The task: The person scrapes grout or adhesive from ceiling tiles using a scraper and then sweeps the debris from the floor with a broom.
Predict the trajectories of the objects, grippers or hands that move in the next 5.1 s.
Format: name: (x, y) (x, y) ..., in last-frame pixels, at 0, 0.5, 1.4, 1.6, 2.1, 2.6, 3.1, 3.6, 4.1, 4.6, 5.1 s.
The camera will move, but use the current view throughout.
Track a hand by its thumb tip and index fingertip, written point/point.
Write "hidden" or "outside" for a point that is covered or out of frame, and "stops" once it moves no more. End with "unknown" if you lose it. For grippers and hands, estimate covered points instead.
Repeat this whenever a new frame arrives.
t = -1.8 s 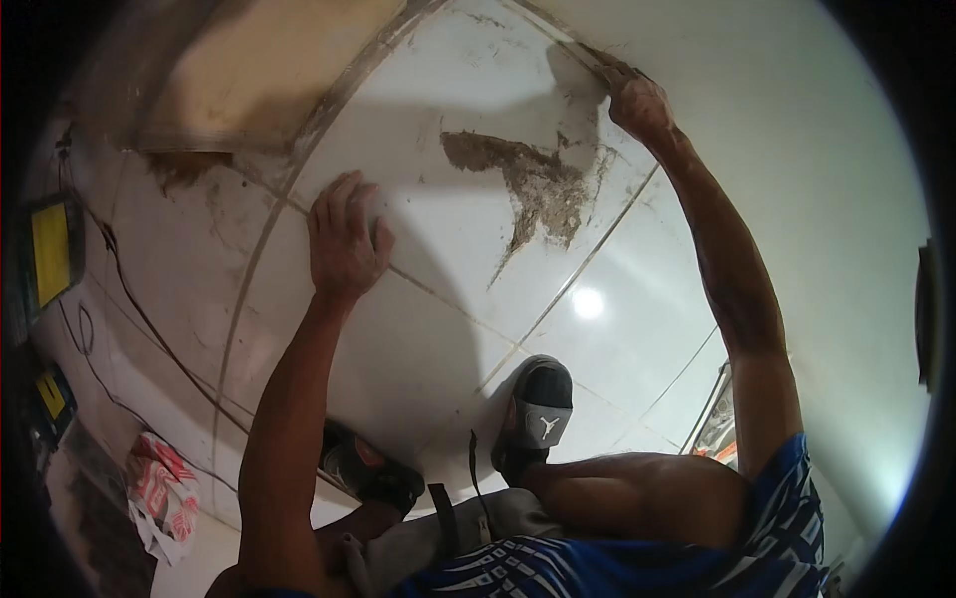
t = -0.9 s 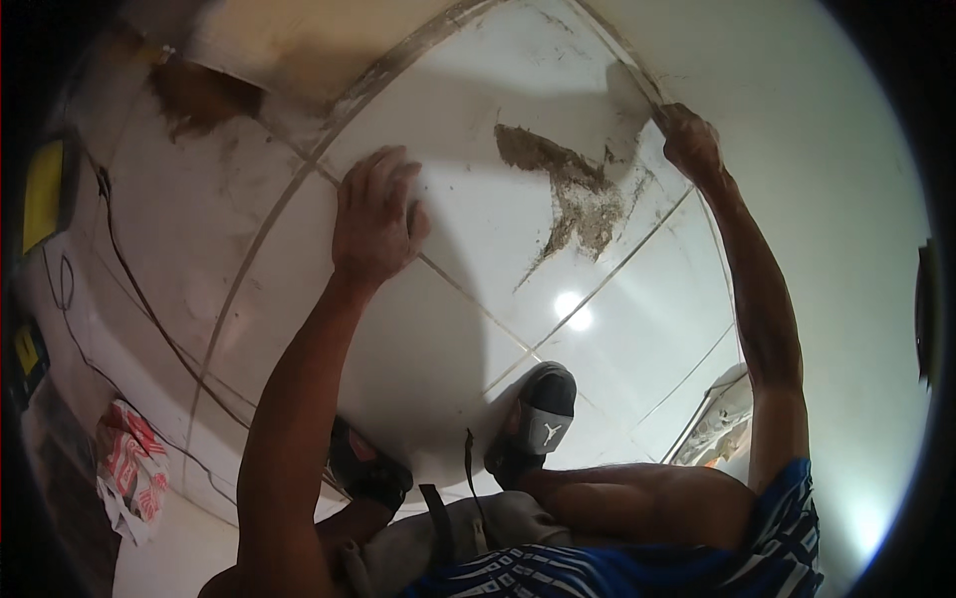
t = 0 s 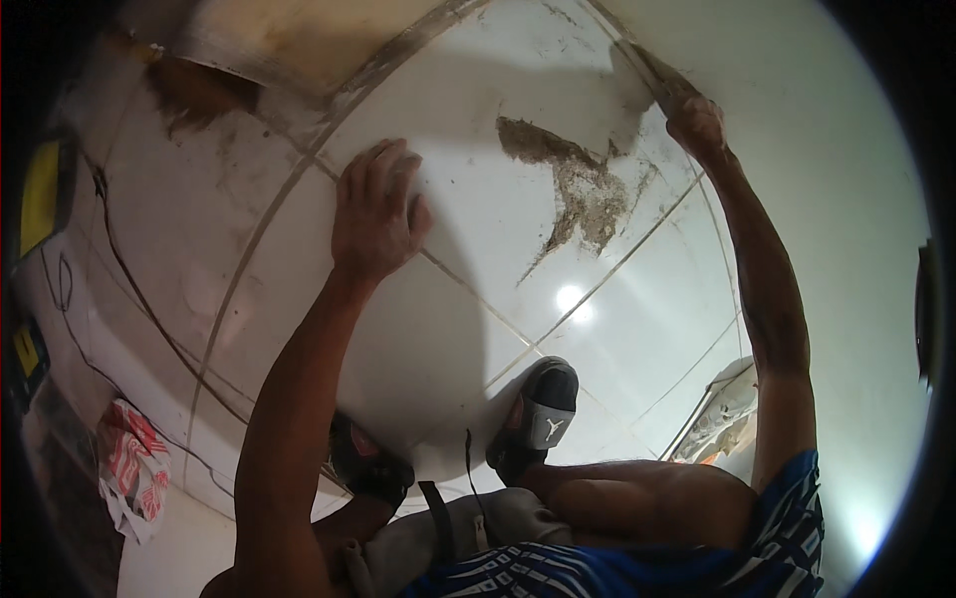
dark rectangular metal scraper: (651, 78) (646, 72) (648, 71) (635, 69) (633, 59) (627, 54) (621, 45) (617, 42) (617, 30) (660, 117) (659, 116)
right hand: (685, 110)/(680, 97) (671, 95)/(665, 86) (659, 87)/(651, 76) (651, 85)/(644, 81) (645, 79)/(634, 61) (644, 70)/(632, 48) (639, 62)/(628, 43) (630, 64)/(629, 56) (632, 54)/(625, 37) (670, 136)/(657, 110) (659, 124)/(654, 105)

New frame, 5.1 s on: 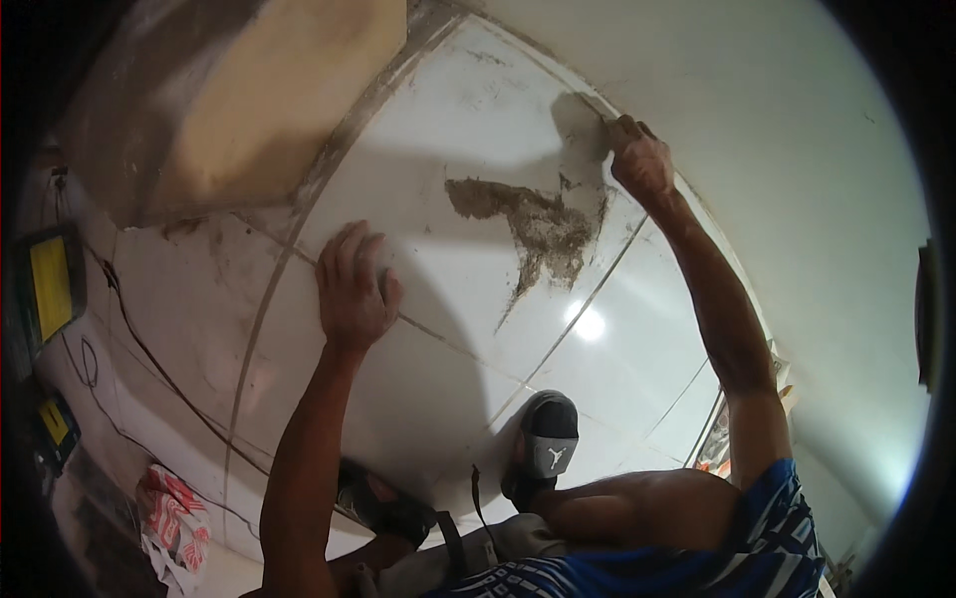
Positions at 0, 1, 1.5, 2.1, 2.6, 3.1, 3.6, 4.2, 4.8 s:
dark rectangular metal scraper: (614, 129) (633, 128) (640, 131) (652, 151) (665, 161) (662, 171) (662, 175) (668, 175) (638, 146)
right hand: (616, 136)/(607, 119) (657, 155)/(646, 140) (661, 155)/(653, 139) (667, 174)/(656, 156) (677, 182)/(666, 159) (676, 192)/(667, 171) (674, 193)/(669, 181) (685, 191)/(677, 176) (644, 148)/(641, 141)

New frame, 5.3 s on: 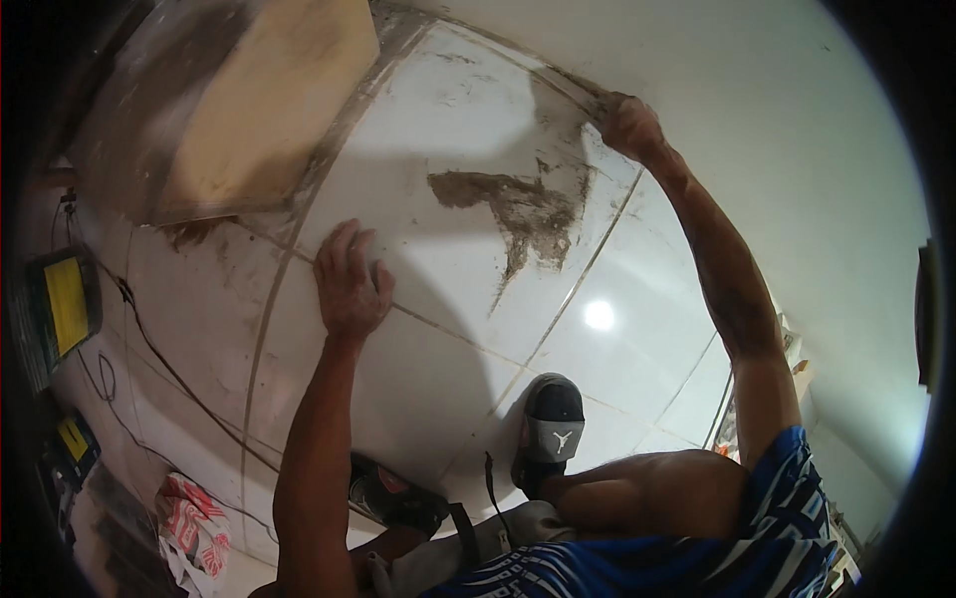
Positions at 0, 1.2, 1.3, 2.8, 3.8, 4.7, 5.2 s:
dark rectangular metal scraper: (597, 106) (512, 55) (508, 59) (486, 36) (566, 57) (494, 40) (493, 35)
right hand: (605, 112)/(608, 112) (522, 71)/(524, 65) (519, 76)/(521, 69) (488, 40)/(494, 37) (519, 27)/(519, 25) (511, 47)/(511, 41) (506, 37)/(511, 37)

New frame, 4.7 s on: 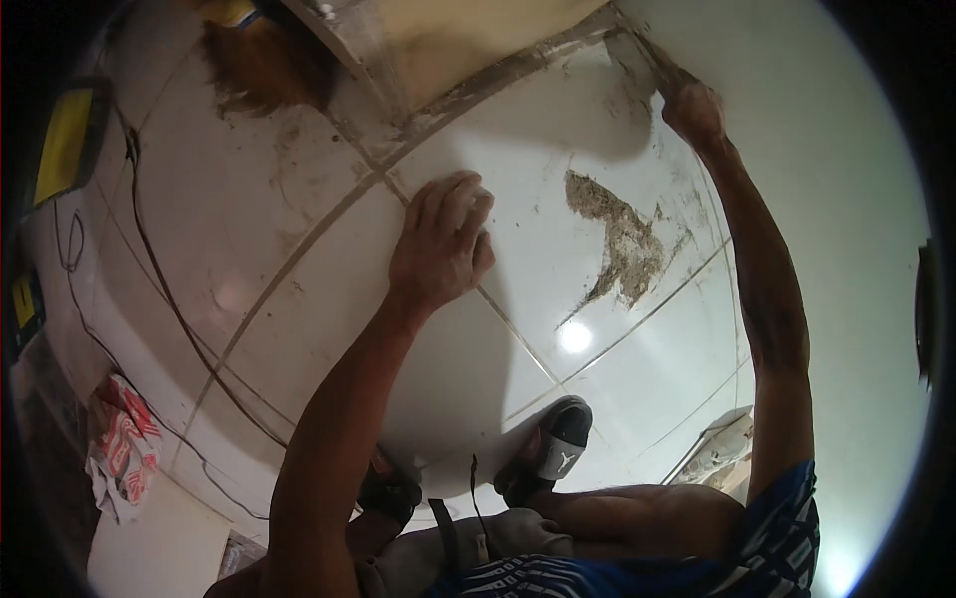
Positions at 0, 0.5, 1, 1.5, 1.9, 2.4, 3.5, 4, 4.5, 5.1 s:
dark rectangular metal scraper: (662, 72) (669, 69) (662, 54) (656, 50) (654, 42) (622, 46) (641, 210) (631, 308) (644, 291) (637, 310)
left hand: (484, 231)/(491, 193) (490, 231)/(494, 197) (488, 229)/(496, 193) (491, 231)/(497, 195) (494, 229)/(502, 194) (494, 229)/(497, 193) (502, 221)/(502, 192) (633, 251)/(618, 235) (610, 271)/(599, 275) (626, 300)/(604, 290)
right hand: (675, 88)/(676, 82) (680, 79)/(682, 81) (671, 79)/(669, 60) (665, 72)/(666, 67) (661, 57)/(660, 54) (628, 55)/(625, 50) (657, 177)/(641, 170) (650, 277)/(636, 250) (668, 250)/(654, 233) (666, 270)/(650, 253)

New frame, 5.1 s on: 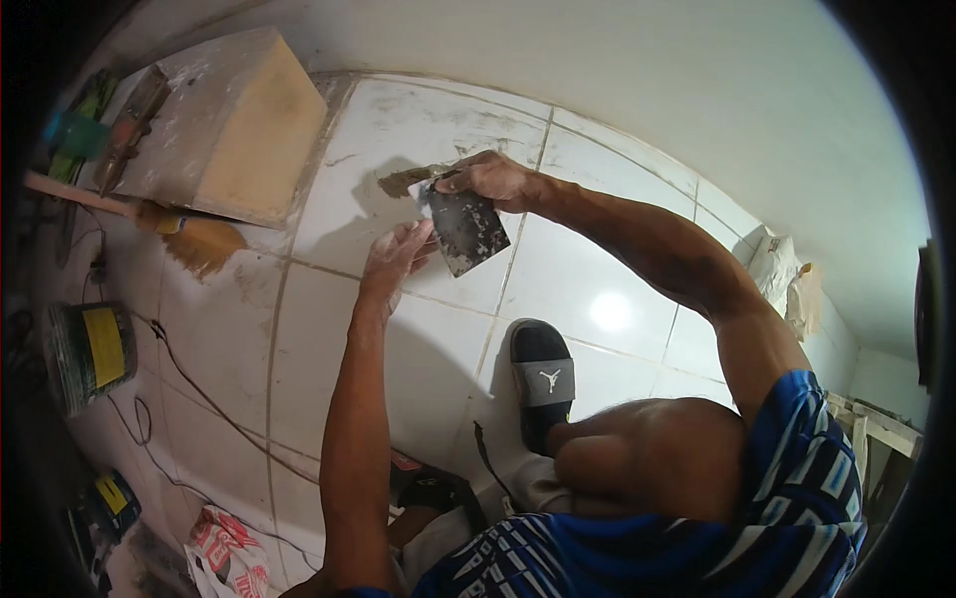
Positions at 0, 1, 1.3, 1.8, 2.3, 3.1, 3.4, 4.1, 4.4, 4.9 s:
dark rectangular metal scraper: (466, 224) (588, 209) (662, 210) (653, 191) (654, 182) (695, 216) (703, 225) (683, 215) stops
left hand: (432, 224)/(433, 233) (431, 275)/(424, 264) (434, 303)/(433, 279) (427, 312)/(427, 284) stops
right hand: (449, 184)/(437, 186) (586, 211)/(581, 201) (664, 218)/(662, 199) (661, 203)/(655, 189) (665, 192)/(659, 175) (691, 203)/(692, 214) (700, 210)/(698, 218) (685, 202)/(683, 204) (690, 196)/(689, 200) (691, 198)/(691, 207)

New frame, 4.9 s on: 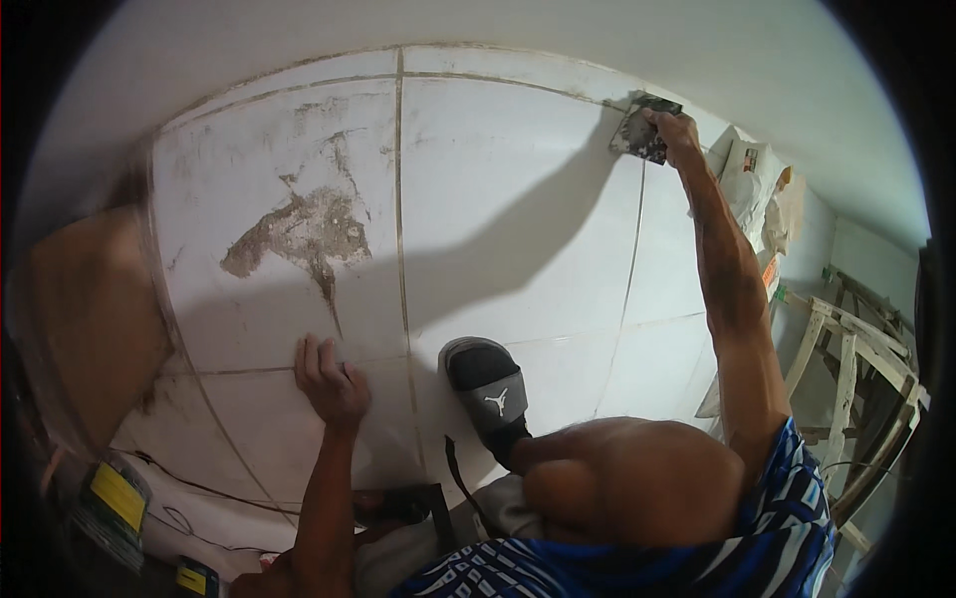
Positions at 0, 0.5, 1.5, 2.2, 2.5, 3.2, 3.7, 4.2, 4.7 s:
dark rectangular metal scraper: (645, 127) (641, 122) (645, 123) (620, 133) (611, 127) (643, 107) (613, 96) (616, 91) (597, 84)
right hand: (644, 108)/(644, 117) (649, 109)/(646, 113) (649, 104)/(647, 110) (619, 110)/(619, 123) (607, 108)/(613, 114) (633, 100)/(638, 93) (612, 97)/(606, 88) (594, 91)/(590, 79) (587, 79)/(575, 72)

